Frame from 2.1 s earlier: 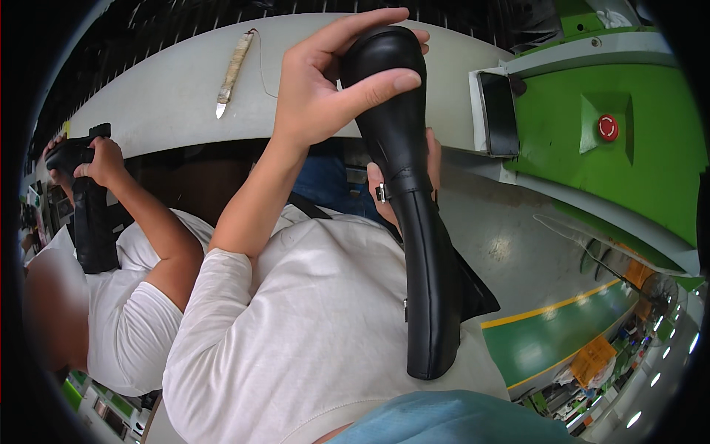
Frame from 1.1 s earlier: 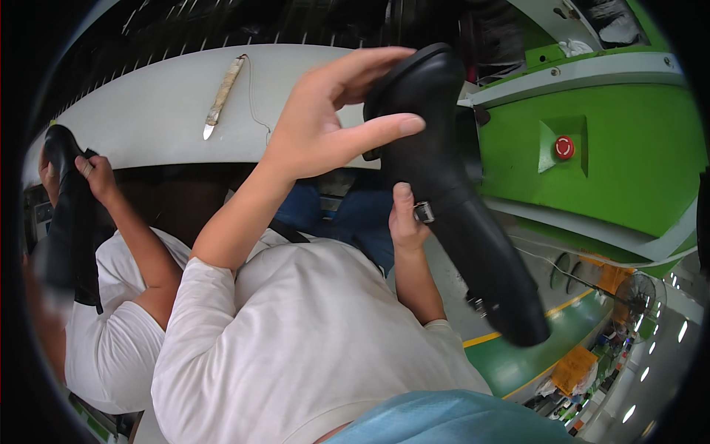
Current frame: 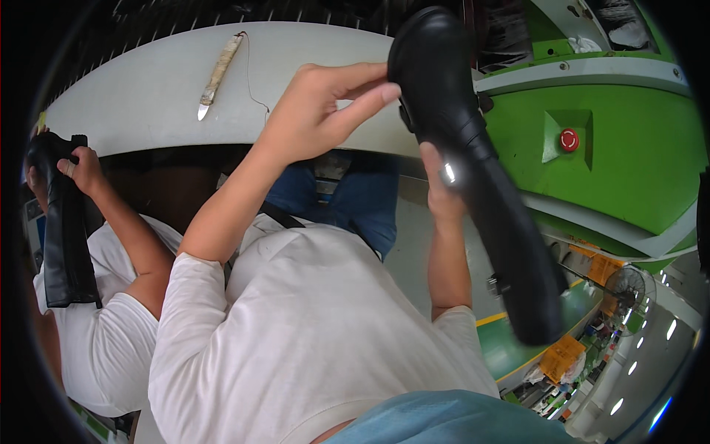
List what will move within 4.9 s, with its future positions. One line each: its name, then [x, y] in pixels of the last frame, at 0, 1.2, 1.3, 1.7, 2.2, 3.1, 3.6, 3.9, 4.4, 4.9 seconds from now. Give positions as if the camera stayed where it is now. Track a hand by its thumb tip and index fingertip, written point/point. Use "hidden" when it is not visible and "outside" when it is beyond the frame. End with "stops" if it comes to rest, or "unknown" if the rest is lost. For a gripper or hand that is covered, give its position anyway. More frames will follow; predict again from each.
black buckled tall boot with sole: [468, 161] [405, 188] [405, 189] [408, 196] [350, 69] [411, 74] [400, 80] [346, 76] [358, 71] [354, 86]
left hand: [383, 101]/[396, 69] [371, 153]/[379, 112] [371, 157]/[380, 112] [346, 46]/[359, 10] [374, 75]/[369, 24] [409, 97]/[408, 49] [399, 107]/[408, 51] [335, 109]/[372, 57] [330, 107]/[357, 87] [350, 142]/[352, 88]
right hand: [421, 143]/[458, 116] [412, 168]/[394, 155] [412, 169]/[394, 153] [440, 151]/[429, 106] [466, 79]/[474, 39] [470, 81]/[448, 67] [452, 78]/[447, 70] [390, 115]/[403, 69] [382, 136]/[399, 107] [370, 135]/[380, 127]

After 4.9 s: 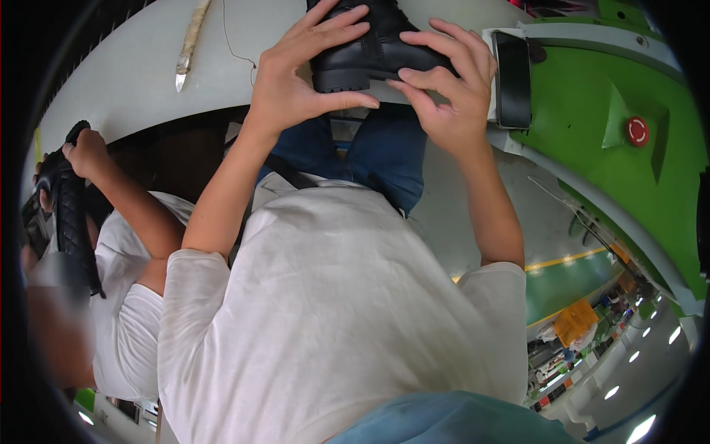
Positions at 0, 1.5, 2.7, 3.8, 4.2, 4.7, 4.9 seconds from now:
black buckled tall boot with sole: [372, 24] [390, 46] [495, 2] hidden hidden hidden hidden
left hand: [370, 93]/[368, 27] [369, 108]/[365, 65] [395, 231]/[287, 66] unknown
right hand: [395, 83]/[407, 75] [385, 107]/[387, 93] [426, 64]/[478, 14] outside unknown

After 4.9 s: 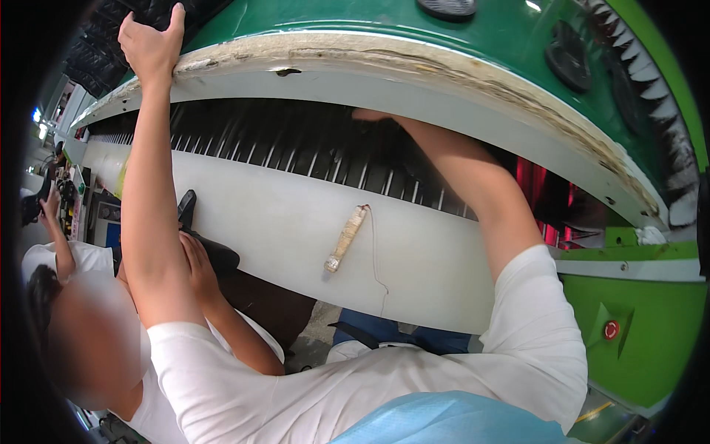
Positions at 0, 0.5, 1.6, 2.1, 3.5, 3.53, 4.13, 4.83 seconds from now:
black buckled tall boot: hidden [465, 209] [519, 278] [502, 341] [472, 362] [477, 361] [503, 257] [497, 255]
black rubber boot sole: hidden [431, 6] [435, 278] [446, 256] [428, 267] [426, 270] [417, 281] [417, 281]
left hand: [184, 2]/[132, 13] outside [449, 296]/[442, 293] [466, 239]/[469, 240] [452, 249]/[457, 229] [447, 241]/[447, 221] [532, 161]/[532, 168] [539, 166]/[528, 174]
right hand: [350, 97]/[335, 69] [459, 272]/[476, 213] [472, 300]/[488, 279] [468, 316]/[505, 298] [436, 348]/[483, 317] [440, 347]/[488, 316] [485, 229]/[528, 208] [468, 227]/[523, 206]

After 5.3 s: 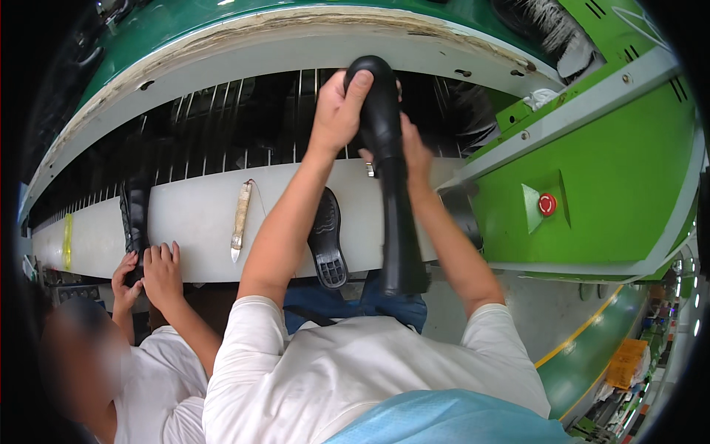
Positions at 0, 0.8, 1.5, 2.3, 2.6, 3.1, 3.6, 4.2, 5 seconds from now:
black buckled tall boot: [389, 164] [425, 258] [389, 286] [388, 291] [387, 292] [387, 291] [391, 292] [396, 300] [411, 305]
black rubber boot sole: [326, 238] [322, 234] hidden hidden hidden hidden hidden [345, 174] [394, 213]
left hand: [369, 71]/[385, 84] [322, 178]/[313, 170] [275, 177]/[355, 162] [276, 181]/[357, 168] [295, 188]/[350, 166] [364, 213]/[348, 174] [369, 214]/[355, 170] [368, 217]/[362, 174] [354, 270]/[353, 207]
right hand: [364, 151]/[401, 109] [387, 255]/[415, 221] [356, 276]/[382, 237] [350, 278]/[389, 236] [349, 279]/[387, 238] [347, 279]/[385, 238] [352, 278]/[389, 234] [354, 276]/[390, 229] [411, 267]/[409, 252]

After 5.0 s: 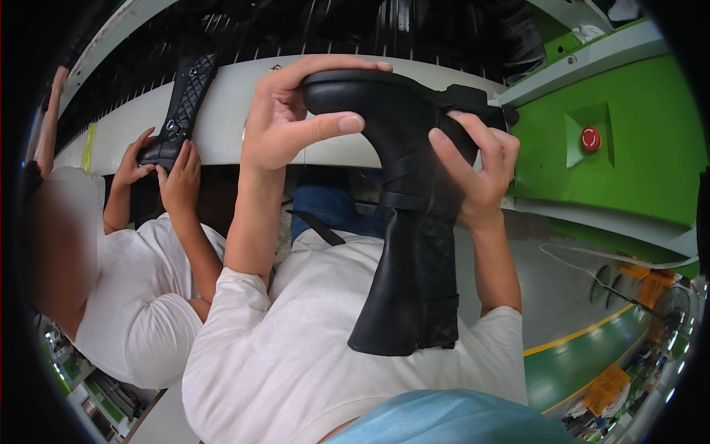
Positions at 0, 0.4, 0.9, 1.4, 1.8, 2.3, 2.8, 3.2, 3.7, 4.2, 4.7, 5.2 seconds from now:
black buckled tall boot: [419, 194] [412, 198] [432, 129] [378, 112] [387, 118] [382, 113] [381, 107] [387, 112] [455, 94] [389, 106] [410, 117] [398, 104]
black rubber boot sole: [416, 85] [400, 100] [389, 143] [380, 176] [374, 183] [383, 171] [388, 171] [398, 168] [456, 154] [445, 125] [448, 132] [448, 126]
left hand: [356, 126]/[368, 62] [364, 141]/[369, 82] [347, 167]/[338, 97] [351, 193]/[347, 158] [364, 194]/[360, 157] [364, 187]/[360, 157] [366, 189]/[359, 161] [356, 185]/[355, 156] [431, 125]/[467, 86] [392, 141]/[403, 76] [423, 154]/[441, 92] [418, 144]/[437, 85]
right hand: [428, 161]/[427, 132] [416, 171]/[412, 138] [425, 143]/[429, 110] [395, 149]/[407, 114] [378, 189]/[381, 176] [380, 181]/[383, 146] [382, 184]/[376, 144] [410, 126]/[423, 103] [441, 117]/[455, 62] [493, 135]/[472, 100] [473, 108]/[453, 98] [472, 101]/[456, 92]

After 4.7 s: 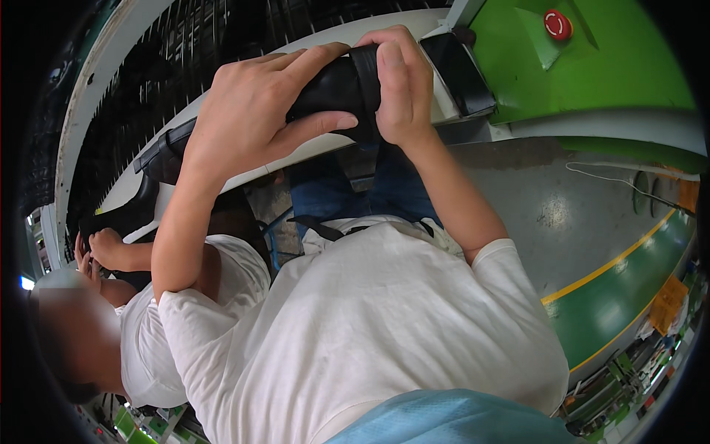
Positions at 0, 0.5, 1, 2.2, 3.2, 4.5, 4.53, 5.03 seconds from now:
black buckled tall boot: [316, 94] [300, 88] [307, 91] [316, 85] [313, 91] [329, 104] [326, 104] [294, 148]
black rubber boot sole: [368, 89] [368, 82] [364, 81] [383, 64] [368, 74] [363, 79] [361, 80] [349, 146]
left hand: [349, 126]/[338, 51] [339, 117]/[331, 46] [338, 116]/[329, 49] [353, 107]/[337, 43] [342, 115]/[330, 46] [352, 136]/[323, 71] [350, 135]/[322, 71] [307, 177]/[312, 117]
right hand: [380, 49]/[363, 49] [377, 42]/[363, 40] [364, 45]/[356, 41] [390, 31]/[365, 36] [375, 44]/[359, 40] [364, 68]/[352, 54] [363, 67]/[351, 53] [351, 173]/[326, 76]

